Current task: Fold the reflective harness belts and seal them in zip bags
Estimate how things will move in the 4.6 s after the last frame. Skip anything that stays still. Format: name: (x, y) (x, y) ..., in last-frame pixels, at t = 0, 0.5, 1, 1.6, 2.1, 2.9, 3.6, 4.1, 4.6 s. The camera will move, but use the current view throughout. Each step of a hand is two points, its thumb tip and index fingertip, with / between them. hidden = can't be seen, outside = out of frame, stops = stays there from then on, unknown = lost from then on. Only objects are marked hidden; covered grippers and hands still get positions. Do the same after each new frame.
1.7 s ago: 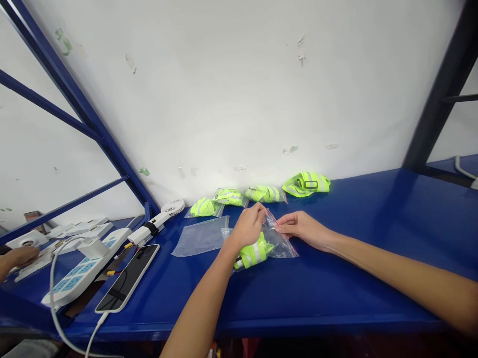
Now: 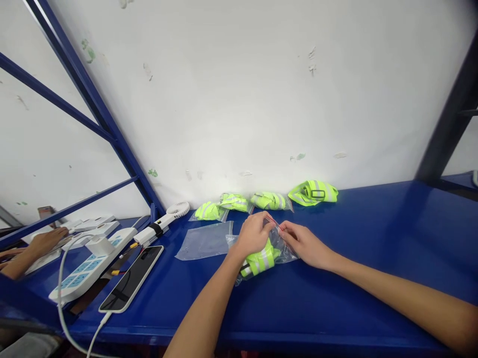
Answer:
zip bag with folded neon belt: (263, 256) (264, 256) (270, 251) (269, 253) (268, 250) (249, 190) stops
neon reflective harness belt: (313, 192) (313, 192) (313, 192) (313, 192) (313, 192) (303, 193) (305, 228) (307, 273) (301, 284)
left hand: (272, 224)/(275, 226) (272, 220)/(273, 222) (274, 219)/(274, 221) (276, 219)/(275, 226) (278, 215)/(281, 219) (242, 213)/(246, 211) (267, 225)/(270, 220) (282, 252)/(291, 221) (274, 229)/(274, 230)
right hand: (279, 233)/(282, 241) (282, 228)/(294, 243) (280, 227)/(299, 245) (283, 228)/(302, 246) (283, 223)/(274, 227) (306, 188)/(304, 179) unknown

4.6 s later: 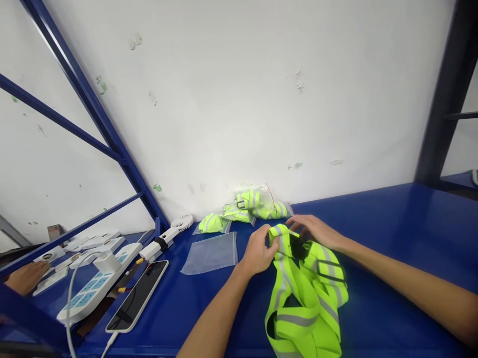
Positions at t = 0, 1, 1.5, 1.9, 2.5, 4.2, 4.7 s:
neon reflective harness belt: (306, 293) (309, 292) (306, 287) (305, 293) (301, 284) (298, 297) (301, 290)
left hand: (277, 237)/(277, 239) (271, 232)/(265, 213) (271, 227)/(274, 223) (263, 218)/(276, 220) (277, 232)/(259, 212) (261, 221)/(266, 218) (271, 230)/(265, 215)
right hand: (293, 215)/(286, 225) (299, 221)/(295, 212) (292, 225)/(280, 229) (287, 237)/(282, 229) (287, 224)/(281, 226) (280, 231)/(283, 220) (282, 226)/(280, 210)

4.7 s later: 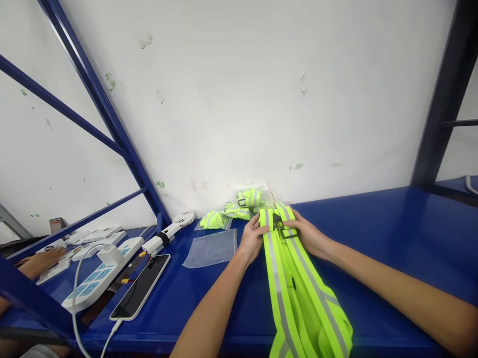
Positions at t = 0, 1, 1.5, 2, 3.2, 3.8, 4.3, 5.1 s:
neon reflective harness belt: (299, 283) (289, 283) (281, 275) (277, 266) (276, 238) (285, 219) (277, 232) (269, 246)
left hand: (271, 226)/(266, 212) (268, 220)/(270, 215) (272, 226)/(270, 217) (263, 215)/(273, 215) (276, 229)/(269, 213) (289, 244)/(280, 215) (265, 220)/(266, 214) (274, 227)/(271, 242)
right hand: (282, 223)/(281, 208) (284, 220)/(280, 219) (281, 224)/(278, 211) (288, 219)/(285, 220) (286, 228)/(283, 219) (304, 222)/(291, 211) (291, 232)/(282, 229) (285, 252)/(269, 240)

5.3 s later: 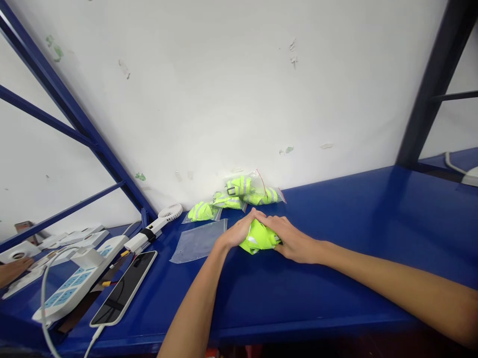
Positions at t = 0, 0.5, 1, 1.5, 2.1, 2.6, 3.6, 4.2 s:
neon reflective harness belt: (259, 236) (257, 235) (266, 221) (272, 216) (274, 217) (276, 214) (277, 217) (275, 222)
clear zip bag: (199, 242) (199, 242) (198, 242) (215, 245) (232, 241) (233, 241) (235, 232) (237, 234)
left hand: (255, 210)/(263, 216) (234, 200)/(240, 199) (235, 222)/(233, 222) (243, 217)/(247, 217) (254, 228)/(254, 215) (265, 248)/(256, 212) (270, 243)/(258, 204) (273, 245)/(259, 205)
right hand: (277, 243)/(254, 215) (268, 243)/(258, 231) (269, 226)/(266, 214) (271, 214)/(270, 205) (274, 212)/(274, 201) (277, 206)/(281, 202) (276, 207)/(277, 203) (274, 212)/(275, 205)

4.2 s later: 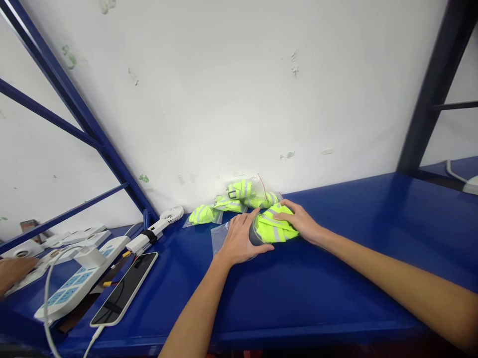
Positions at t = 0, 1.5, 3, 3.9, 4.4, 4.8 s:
neon reflective harness belt: (275, 226) (269, 232) (271, 235) (245, 241) (241, 251) (242, 252)
clear zip bag: (238, 237) (235, 238) (244, 237) (256, 241) (251, 249) (252, 249)
left hand: (273, 249)/(260, 209) (276, 256)/(259, 217) (284, 255)/(275, 213) (278, 230)/(277, 205) (257, 220)/(263, 228) (261, 220)/(262, 223)
right hand: (274, 216)/(275, 209) (268, 232)/(267, 219) (276, 229)/(260, 210) (264, 237)/(268, 241) (261, 221)/(272, 249) (270, 211)/(264, 236)

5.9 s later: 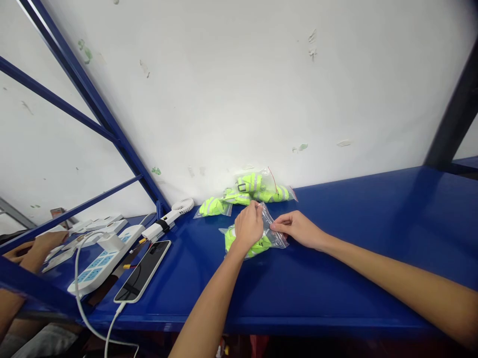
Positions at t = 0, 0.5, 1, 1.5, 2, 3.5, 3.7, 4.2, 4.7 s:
clear zip bag: (255, 235) (256, 236) (257, 236) (257, 235) (257, 236) (258, 236) (257, 237) (257, 234) (248, 227)
left hand: (261, 206)/(261, 210) (262, 206)/(261, 210) (261, 207)/(261, 210) (264, 208)/(263, 212) (265, 208)/(264, 212) (269, 208)/(267, 213) (269, 209)/(269, 212) (261, 205)/(263, 207) (245, 198)/(247, 200)
right hand: (270, 227)/(274, 234) (270, 226)/(273, 231) (270, 224)/(273, 228) (271, 222)/(272, 227) (272, 222)/(273, 228) (271, 218)/(274, 222) (271, 217)/(273, 223) (272, 223)/(273, 228) (272, 228)/(274, 234)

